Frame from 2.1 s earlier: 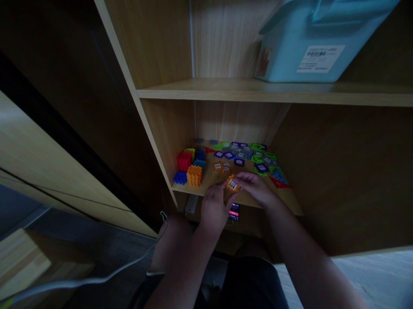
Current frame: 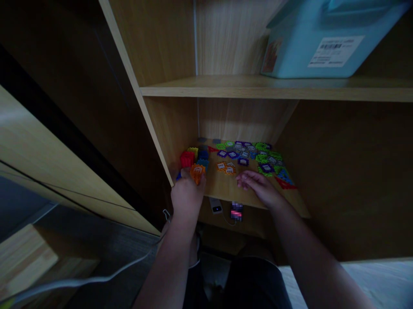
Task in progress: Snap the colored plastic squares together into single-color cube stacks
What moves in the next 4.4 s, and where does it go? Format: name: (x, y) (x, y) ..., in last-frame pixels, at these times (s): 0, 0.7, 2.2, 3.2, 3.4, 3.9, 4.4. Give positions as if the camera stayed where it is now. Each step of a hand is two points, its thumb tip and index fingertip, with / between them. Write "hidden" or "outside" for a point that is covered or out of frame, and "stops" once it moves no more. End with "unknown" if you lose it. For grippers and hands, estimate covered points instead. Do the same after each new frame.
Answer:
orange square tile with white window: (230, 170) (230, 170) (235, 177) (234, 175) (235, 175) (233, 173) (197, 167)
left hand: (200, 175)/(189, 173) (218, 183)/(210, 174) (233, 181)/(231, 170) (234, 184)/(229, 172) (233, 184)/(230, 171) (234, 184)/(227, 176) (200, 175)/(188, 171)
right hand: (242, 175)/(237, 180) (234, 177)/(232, 173) (237, 174)/(236, 174) (240, 172)/(239, 174) (240, 172)/(239, 175) (241, 173)/(240, 174) (245, 170)/(243, 174)

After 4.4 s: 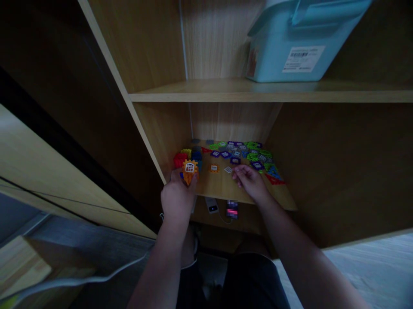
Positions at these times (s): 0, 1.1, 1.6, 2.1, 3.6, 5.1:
orange square tile with white window: (190, 167) (217, 178) (192, 168) stops
orange square tile with white window: (214, 168) (214, 168) (214, 168) (214, 168) (214, 168) (220, 176)
left hand: (193, 175)/(182, 172) (217, 188)/(207, 178) (194, 175)/(184, 173) (193, 175)/(183, 172) (199, 178)/(184, 173) (223, 182)/(220, 172)
right hand: (236, 169)/(234, 172) (232, 175)/(230, 181) (230, 178)/(230, 182) (232, 175)/(229, 181) (231, 175)/(229, 181) (228, 177)/(227, 177)

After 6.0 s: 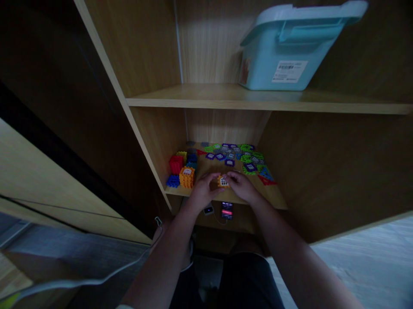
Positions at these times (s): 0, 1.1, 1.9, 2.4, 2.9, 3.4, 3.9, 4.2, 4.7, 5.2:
orange square tile with white window: (223, 181) (218, 191) (222, 183) (221, 180) (188, 170) (187, 170) (187, 172) (188, 168) stops
left hand: (223, 190)/(221, 176) (214, 200)/(217, 185) (225, 193)/(217, 182) (223, 191)/(216, 181) (191, 178)/(182, 172) (190, 175)/(181, 171) (190, 177)/(180, 172) (192, 181)/(179, 175) (195, 195)/(191, 192) (196, 193)/(191, 189)
right hand: (222, 176)/(227, 184) (223, 188)/(222, 189) (226, 179)/(226, 183) (227, 177)/(227, 182) stops

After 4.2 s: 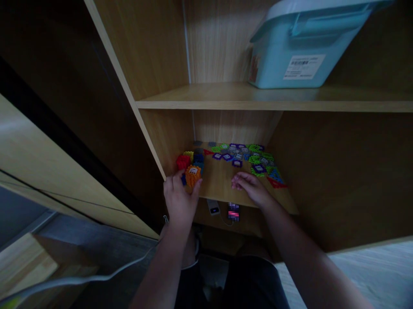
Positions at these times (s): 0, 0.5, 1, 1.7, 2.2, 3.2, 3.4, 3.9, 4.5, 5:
left hand: (198, 181)/(186, 174) (201, 195)/(198, 191) (202, 193)/(197, 188) (203, 194)/(198, 190) (221, 187)/(223, 182) unknown
right hand: (235, 177)/(233, 183) (235, 177)/(233, 183) (234, 177)/(233, 184) (233, 178)/(233, 183) (231, 174)/(233, 182) (228, 162)/(226, 161) (230, 163)/(227, 159) (228, 164)/(223, 159) (233, 159)/(231, 160) (231, 162)/(229, 162)

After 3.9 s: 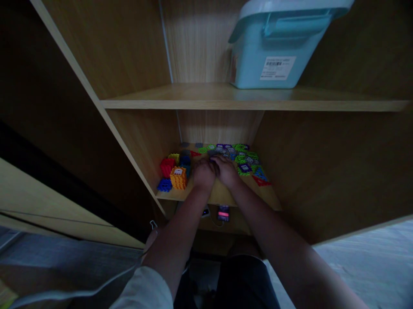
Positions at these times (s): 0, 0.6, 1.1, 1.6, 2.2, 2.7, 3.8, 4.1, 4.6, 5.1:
purple square tile with white window: (214, 158) (214, 158) (214, 158) (214, 158) (214, 158) (216, 158) (216, 158) (220, 159) (221, 159) (225, 161)
left hand: (209, 164)/(207, 165) (219, 170)/(219, 167) (208, 169)/(209, 166) (211, 169)/(205, 162) (212, 168)/(206, 163) (213, 170)/(208, 164) (216, 165)/(217, 161) (212, 166)/(216, 162) (222, 170)/(224, 168) (223, 171)/(226, 163)
right hand: (215, 165)/(210, 160) (219, 160)/(218, 161) (218, 163)/(216, 163) (214, 168)/(211, 164) (213, 166)/(213, 164) (215, 165)/(215, 166) (219, 158)/(222, 161) (217, 164)/(218, 154) (223, 156)/(229, 158) (226, 154)/(230, 154)

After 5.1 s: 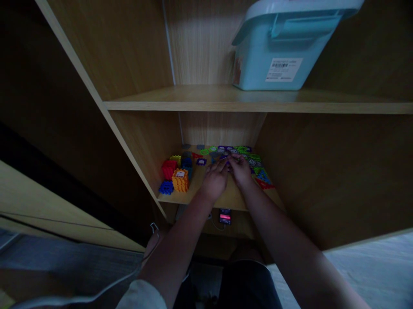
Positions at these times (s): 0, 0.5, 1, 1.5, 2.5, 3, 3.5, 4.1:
left hand: (226, 174)/(228, 165) (219, 170)/(207, 159) (224, 172)/(207, 162) (221, 172)/(210, 163) (220, 172)/(208, 162) (217, 171)/(210, 162) (222, 176)/(218, 169) (221, 173)/(219, 169)
right hand: (228, 156)/(232, 156) (226, 157)/(227, 157) (225, 158)/(226, 158) (224, 158)/(226, 159) (226, 158)/(225, 159) (221, 168)/(226, 166) (226, 169)/(224, 167) (226, 163)/(226, 163)

